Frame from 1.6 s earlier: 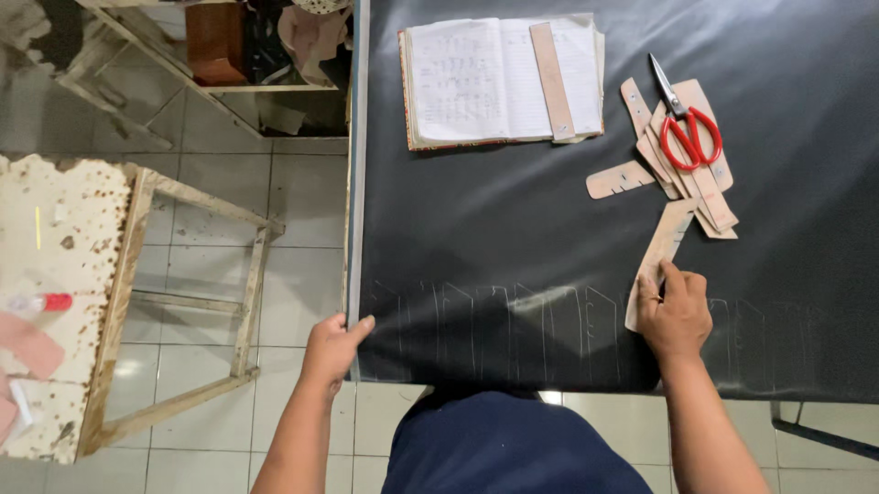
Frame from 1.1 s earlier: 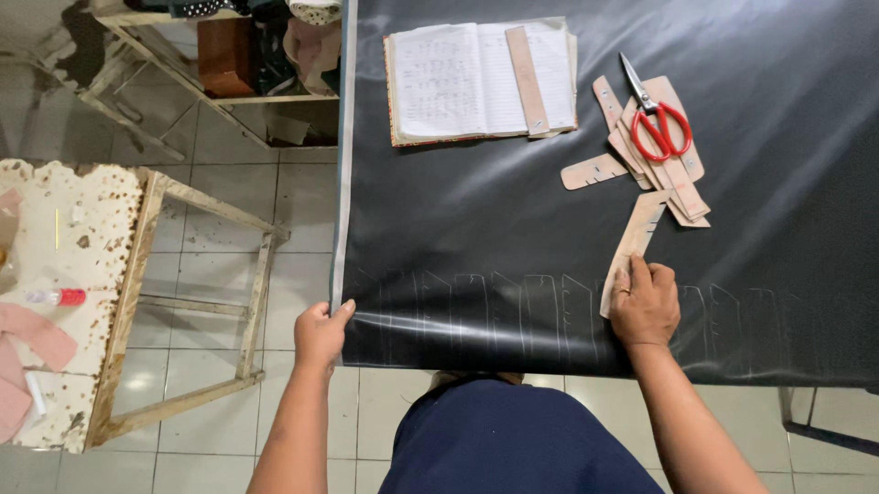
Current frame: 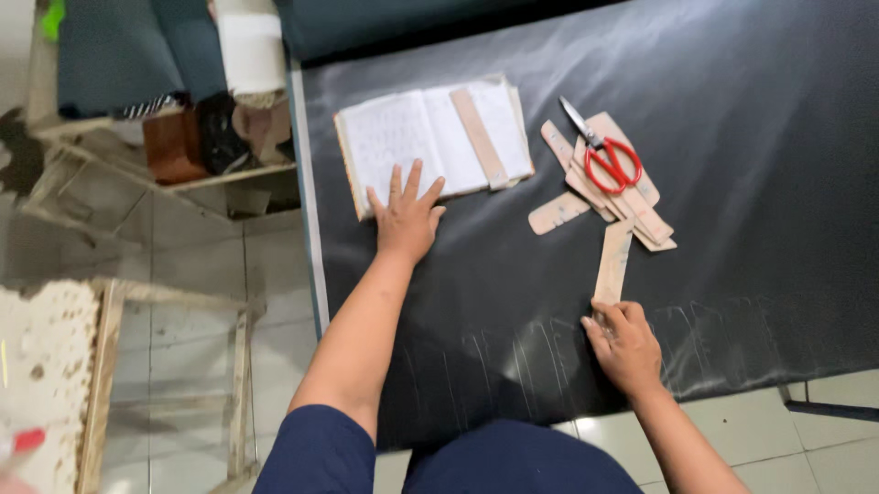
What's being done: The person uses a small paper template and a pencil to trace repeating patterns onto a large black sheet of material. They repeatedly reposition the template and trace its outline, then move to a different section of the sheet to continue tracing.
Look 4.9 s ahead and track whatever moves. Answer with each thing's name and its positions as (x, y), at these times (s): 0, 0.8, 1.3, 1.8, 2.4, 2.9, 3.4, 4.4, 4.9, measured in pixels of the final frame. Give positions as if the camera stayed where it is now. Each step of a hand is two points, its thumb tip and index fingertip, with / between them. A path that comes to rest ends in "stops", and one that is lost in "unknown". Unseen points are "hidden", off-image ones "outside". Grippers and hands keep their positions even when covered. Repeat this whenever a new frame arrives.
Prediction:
open notebook: (434, 141) (435, 104) stops
red-handled scissors: (603, 150) (603, 150) (603, 150) (603, 150) (603, 150) (678, 117) (688, 117) stops
angled notched paper template: (613, 268) (614, 286) (653, 263) (603, 213) (649, 107) (692, 84) (698, 88) stops
tapered paper template with two holes: hidden hidden hidden hidden hidden hidden hidden (602, 168) (621, 183)
wide curved notched paper template: hidden hidden hidden hidden hidden (640, 187) (626, 182) (648, 170) (648, 170)
straight paper strip template: hidden hidden hidden hidden hidden (671, 182) (663, 185) (763, 157) (763, 157)
bunch of paper templates: (625, 192) (625, 192) (625, 192) (625, 192) (638, 190) (711, 151) stops
left hand: (441, 212)/(442, 181) (482, 224)/(481, 183) (487, 378)/(482, 341) (496, 375)/(485, 342) (496, 373)/(485, 342) (494, 375)/(484, 343) (494, 374)/(482, 342) (485, 343)/(467, 315) (484, 343)/(465, 317)
right hand: (586, 323)/(595, 305) (589, 331)/(632, 315) (650, 296)/(645, 284) (618, 248)/(610, 238) (644, 241)/(671, 211) (724, 189)/(759, 165) (677, 230)/(698, 210) (622, 214)/(638, 199) (640, 237)/(651, 224)

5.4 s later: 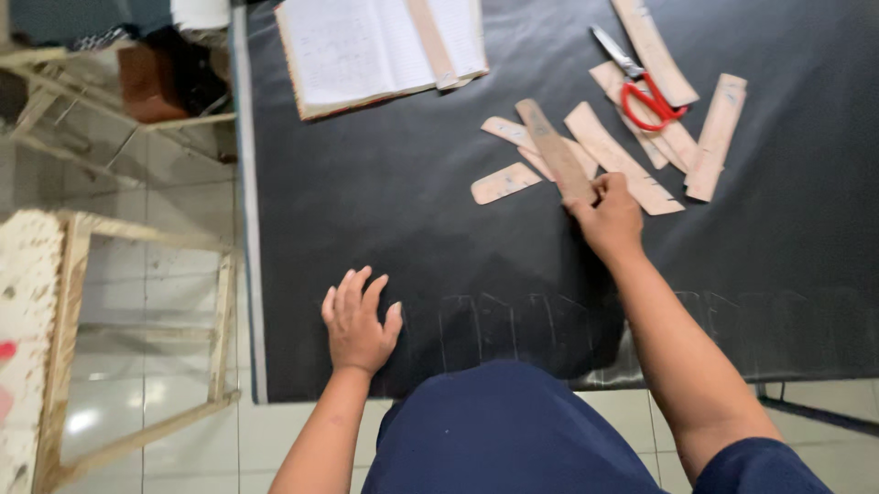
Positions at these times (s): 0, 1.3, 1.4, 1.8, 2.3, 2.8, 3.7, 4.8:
tapered paper template with two holes: (556, 154) (278, 245) (263, 241) stops
left hand: (397, 307)/(382, 279) (257, 276)/(253, 246) (253, 276)/(249, 247) (251, 276)/(252, 248) (251, 280)/(250, 247) (251, 280)/(248, 248) (255, 280)/(255, 246) (258, 290)/(258, 252)
right hand: (574, 199)/(600, 188) (294, 281)/(307, 271) (285, 277)/(297, 267) (280, 286)/(281, 256) (278, 287)/(280, 255) (274, 287)/(277, 254) (278, 284)/(278, 252) (281, 289)/(279, 256)

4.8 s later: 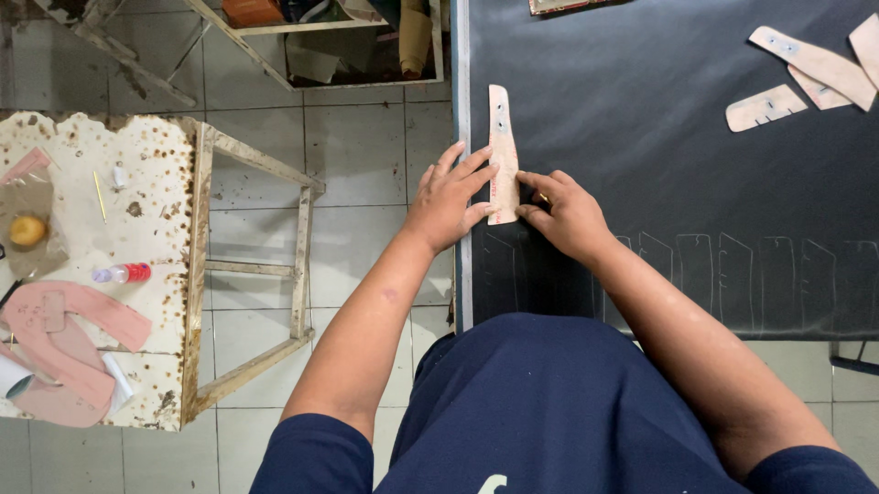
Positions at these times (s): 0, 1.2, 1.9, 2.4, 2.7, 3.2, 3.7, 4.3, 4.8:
left hand: (488, 212)/(497, 167) (494, 209)/(502, 178) (548, 236)/(535, 218) (546, 233)/(537, 216) (525, 177)/(496, 147) (503, 181)/(502, 157) (496, 203)/(503, 160) stops
right hand: (521, 212)/(519, 174) (525, 210)/(523, 178) (493, 196)/(494, 192) (490, 182)/(490, 185) (491, 98)/(495, 96) (499, 64)/(501, 66) (529, 167)/(533, 165) (530, 219)/(530, 215) (534, 173)/(535, 171)

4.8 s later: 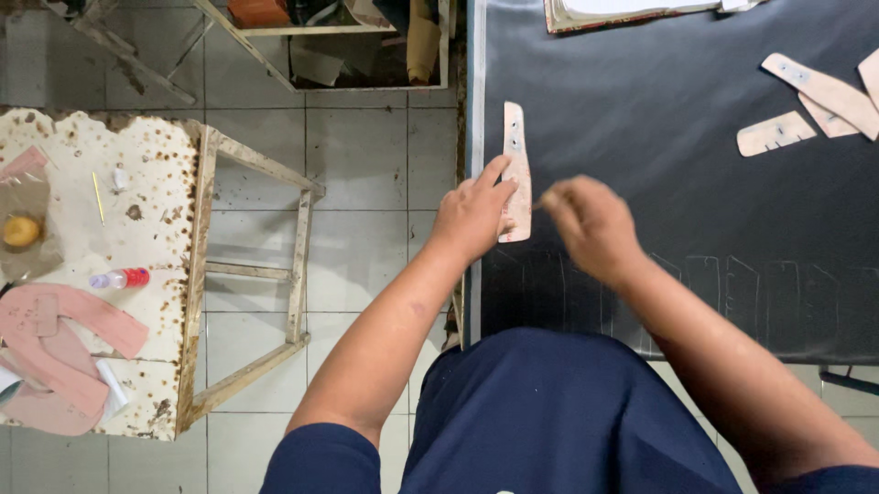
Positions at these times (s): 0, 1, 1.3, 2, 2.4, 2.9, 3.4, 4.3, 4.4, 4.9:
tapered paper template with two holes: (516, 172) (517, 170) (516, 164) (551, 184) (554, 172) (553, 173) (552, 173) (547, 169) (547, 169) (550, 158)
left hand: (508, 227)/(514, 186) (504, 218)/(509, 194) (541, 222)/(512, 183) (530, 180)/(539, 145) (541, 219)/(541, 162) (543, 218)/(541, 161) (543, 217)/(540, 161) (562, 225)/(557, 204) (562, 217)/(552, 200) (553, 210)/(548, 193)
right hand: (549, 199)/(550, 197) (533, 119)/(534, 114) (575, 109)/(572, 115) (576, 206)/(572, 212) (557, 198)/(569, 183) (563, 212)/(568, 179) (562, 212)/(568, 178) (541, 171)/(542, 169) (536, 173)/(538, 170) (539, 87)/(540, 86)

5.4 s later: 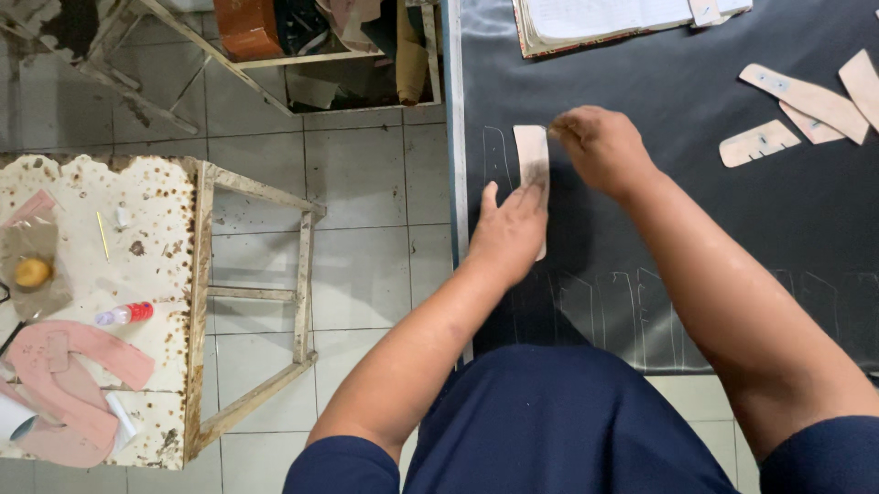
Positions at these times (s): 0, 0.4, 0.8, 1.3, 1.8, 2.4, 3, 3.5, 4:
tapered paper template with two holes: (536, 191) (536, 193) (534, 194) (535, 195) (535, 193) (536, 195) (538, 197) (528, 164) (583, 198)
left hand: (532, 219)/(542, 187) (533, 246)/(535, 217) (531, 245)/(534, 217) (523, 207)/(531, 211) (527, 210)/(534, 196) (525, 206)/(533, 207) (551, 233)/(541, 199) (500, 199)/(502, 192) (564, 246)/(563, 196)
right hand: (555, 132)/(556, 127) (556, 253)/(555, 247) (543, 272)/(544, 265) (534, 233)/(534, 229) (556, 201)/(559, 197) (551, 233)/(551, 226) (575, 240)/(573, 237) (636, 234)/(617, 231) (595, 236)/(593, 232)

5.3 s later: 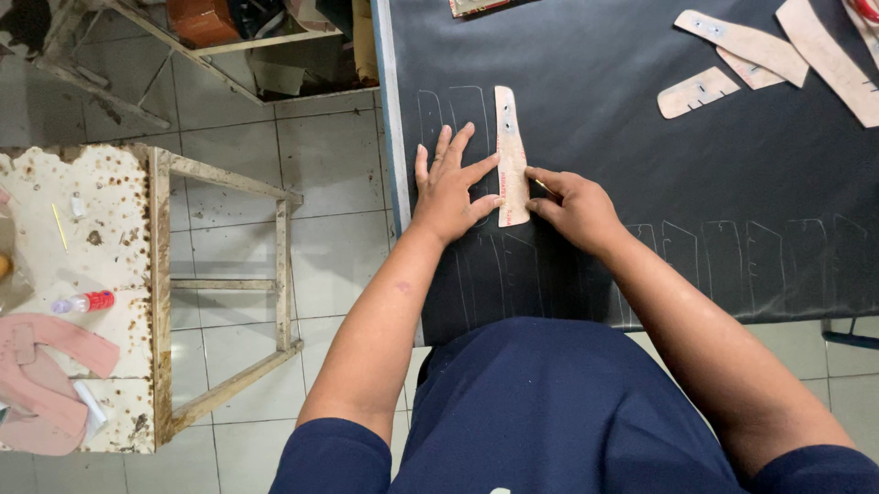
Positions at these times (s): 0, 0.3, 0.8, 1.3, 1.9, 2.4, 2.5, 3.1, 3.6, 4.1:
left hand: (500, 203)/(500, 159) (497, 206)/(497, 168) (506, 214)/(506, 184) (505, 211)/(505, 182) (521, 209)/(509, 178) (521, 203)/(514, 186) (519, 189)/(514, 174) (512, 195)/(514, 163) (513, 212)/(509, 138) (508, 184)/(508, 149)
right hand: (530, 205)/(527, 168) (531, 206)/(528, 170) (530, 204)/(525, 168) (531, 197)/(528, 168) (498, 154)/(501, 152) (493, 111)/(499, 110) (495, 82)/(502, 80) (526, 121)/(528, 118) (543, 219)/(542, 213) (513, 231)/(512, 221)

